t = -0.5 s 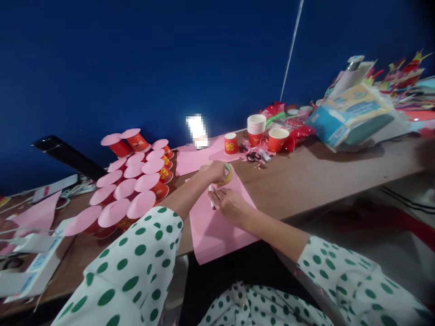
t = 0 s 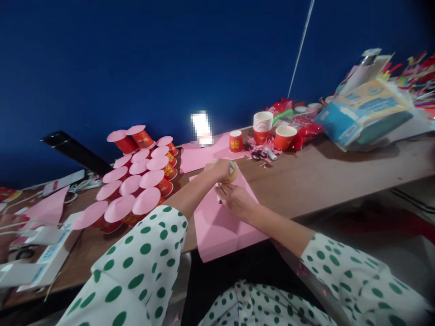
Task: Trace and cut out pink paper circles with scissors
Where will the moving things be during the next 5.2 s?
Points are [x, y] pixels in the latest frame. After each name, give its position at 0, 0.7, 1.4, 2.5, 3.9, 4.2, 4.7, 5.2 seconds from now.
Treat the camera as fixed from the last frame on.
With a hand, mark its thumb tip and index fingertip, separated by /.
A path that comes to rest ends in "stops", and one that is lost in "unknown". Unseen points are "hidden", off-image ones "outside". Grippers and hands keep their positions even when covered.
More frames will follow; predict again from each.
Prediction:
yellow-green tape roll: [230, 170] [231, 170] [232, 170] [232, 170] [228, 167] [217, 156] [241, 176] [287, 164]
white pen: [219, 194] [221, 193] [236, 191] [247, 185] [249, 176] [255, 172] [263, 176] [260, 176]
left hand: [227, 181]/[226, 177] [227, 180]/[226, 176] [228, 180]/[226, 178] [228, 180]/[225, 179] [224, 171]/[223, 172] [214, 162]/[214, 162] [234, 192]/[238, 193] [231, 226]/[231, 205]
right hand: [221, 196]/[216, 189] [222, 195]/[219, 189] [242, 194]/[233, 187] [248, 188]/[240, 182] [254, 182]/[246, 171] [258, 182]/[252, 169] [264, 189]/[259, 169] [292, 176]/[294, 167]

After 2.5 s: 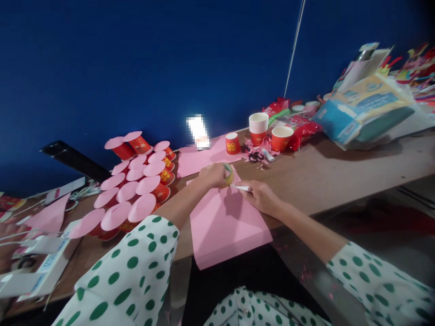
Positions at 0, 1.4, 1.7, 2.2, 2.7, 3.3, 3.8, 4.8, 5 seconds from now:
yellow-green tape roll: [227, 174] [223, 172] [209, 159] [234, 184] [291, 166] [281, 159] [255, 156] stops
white pen: [243, 188] [246, 179] [251, 175] [259, 179] stops
black-handled scissors: [256, 157] [256, 157] [256, 157] [256, 157] [256, 157] [256, 157] [256, 157] [253, 148] [254, 145]
left hand: [224, 184]/[221, 183] [220, 175]/[218, 175] [208, 167]/[208, 167] [229, 198]/[232, 198] [226, 232]/[225, 210] [211, 251]/[210, 231] [209, 248]/[208, 231] stops
right hand: [243, 192]/[235, 186] [250, 186]/[242, 175] [254, 186]/[248, 172] [259, 193]/[253, 173] [289, 178]/[291, 169] [283, 170]/[283, 156] [259, 158]/[258, 158] [256, 154]/[259, 153] [256, 151]/[260, 151]

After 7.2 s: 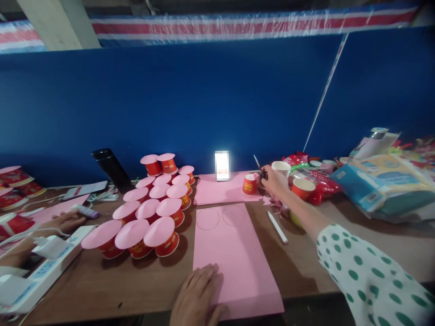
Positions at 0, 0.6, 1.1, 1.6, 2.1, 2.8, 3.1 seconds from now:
black-handled scissors: [262, 170] [262, 163] [260, 166] [258, 186] [247, 195] [252, 195] [252, 196]
left hand: [218, 303]/[222, 275] [218, 302]/[221, 276] [221, 298]/[223, 268] [218, 252]/[213, 228] [221, 252]/[204, 220] [225, 247]/[204, 220] [221, 236]/[206, 220]
right hand: [263, 177]/[263, 170] [259, 172]/[258, 165] [262, 173]/[262, 167] [262, 195]/[259, 187] [250, 202]/[248, 195] stops

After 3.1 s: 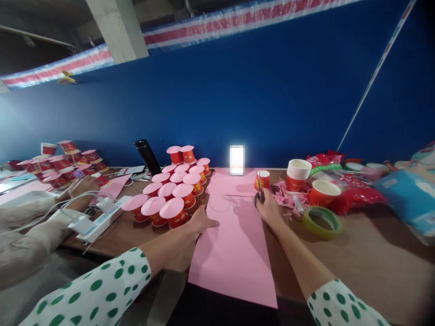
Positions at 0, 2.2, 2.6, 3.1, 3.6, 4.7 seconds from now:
black-handled scissors: [260, 192] [291, 185] [292, 185] [290, 186] [289, 187] [285, 186]
pink paper sheet with traced circles: [235, 243] [245, 188] [246, 189] [248, 192] [247, 194] [244, 193]
right hand: [258, 196]/[258, 190] [280, 184]/[287, 178] [282, 186]/[289, 178] [280, 186]/[286, 180] [277, 187]/[284, 181] [276, 189]/[279, 183]

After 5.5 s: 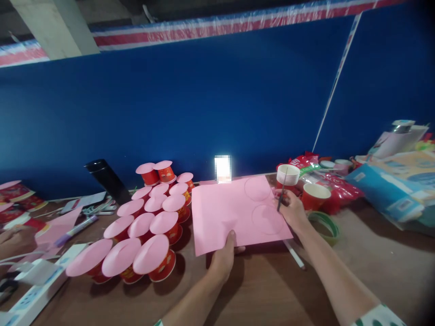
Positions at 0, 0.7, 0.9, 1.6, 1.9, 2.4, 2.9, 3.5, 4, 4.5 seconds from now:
black-handled scissors: [281, 197] [280, 196] [282, 195] [283, 195] [281, 196] [280, 196] [286, 194] [286, 280] [266, 259] [264, 253]
left hand: [234, 231]/[235, 234] [242, 234]/[244, 237] [242, 232]/[245, 238] unknown
right hand: [272, 200]/[275, 191] [271, 200]/[274, 192] [271, 199]/[273, 192] [271, 200]/[275, 192] [270, 201]/[274, 193] [270, 202]/[273, 194] [275, 193]/[279, 187] [286, 291]/[277, 281] [265, 265]/[264, 270] [261, 259]/[260, 261]

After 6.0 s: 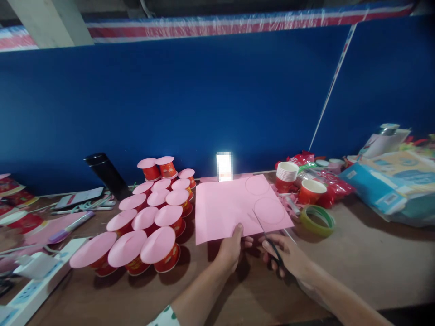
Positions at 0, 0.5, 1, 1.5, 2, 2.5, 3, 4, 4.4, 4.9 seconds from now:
black-handled scissors: [267, 238] [267, 237] [265, 235] [265, 234] [266, 235] [267, 235] [266, 236] [264, 226] stops
right hand: [263, 241]/[259, 241] [262, 241]/[259, 245] [259, 238]/[257, 243] [258, 238]/[259, 245] [257, 238]/[256, 237] [256, 235]/[255, 234] [259, 235]/[255, 232] [258, 228]/[252, 225] [255, 224]/[250, 222] [256, 224]/[251, 223]

